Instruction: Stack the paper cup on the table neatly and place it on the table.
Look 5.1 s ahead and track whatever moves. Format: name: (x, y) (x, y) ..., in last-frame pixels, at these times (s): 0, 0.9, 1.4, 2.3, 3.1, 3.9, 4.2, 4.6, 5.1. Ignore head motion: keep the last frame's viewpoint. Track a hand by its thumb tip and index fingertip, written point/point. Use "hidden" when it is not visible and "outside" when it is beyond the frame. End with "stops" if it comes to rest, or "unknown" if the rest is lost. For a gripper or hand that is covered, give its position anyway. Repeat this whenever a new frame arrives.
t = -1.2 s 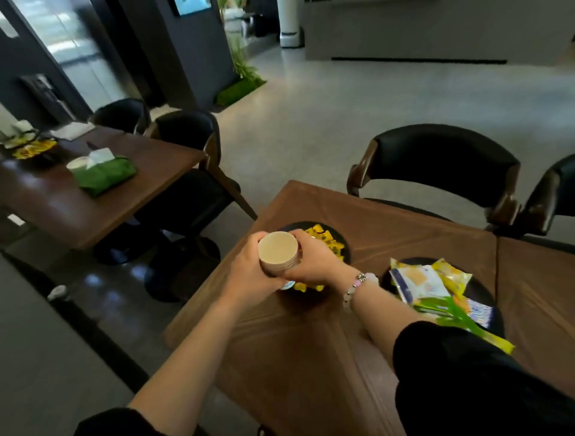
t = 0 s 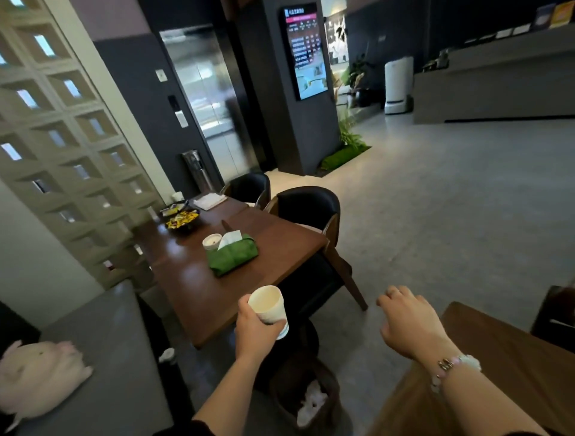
stack of white paper cups: (269, 308) (232, 246) (249, 230) (277, 193) (289, 184) (315, 152) (297, 147) (282, 150) (262, 148)
left hand: (285, 320)/(254, 297) (237, 256)/(226, 239) (254, 239)/(242, 223) (286, 198)/(269, 190) (298, 187)/(281, 182) (323, 154)/(308, 151) (305, 148)/(292, 147) (289, 151)/(276, 149) (268, 149)/(256, 147)
right hand: (379, 313)/(373, 293) (257, 252)/(262, 245) (267, 231)/(271, 223) (297, 192)/(294, 185) (314, 179)/(310, 175) (331, 147)/(326, 146) (313, 141)/(308, 140) (294, 143)/(290, 143) (267, 140)/(263, 140)

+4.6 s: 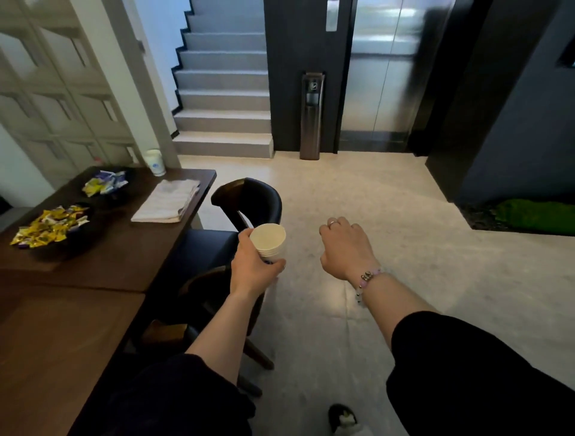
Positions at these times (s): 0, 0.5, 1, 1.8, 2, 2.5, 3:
stack of white paper cups: (270, 243) (270, 180) (226, 151) (183, 126) (165, 118) (147, 139) (148, 155)
left hand: (285, 260)/(256, 229) (284, 190)/(257, 170) (240, 156)/(214, 145) (192, 126)/(174, 125) (175, 126)/(152, 114) (156, 149)/(134, 132) (154, 173)/(132, 161)
right hand: (324, 245)/(321, 228) (307, 164)/(302, 155) (252, 140)/(248, 137) (183, 130)/(174, 118) (167, 125)/(156, 111) (151, 142)/(134, 130) (157, 160)/(140, 152)

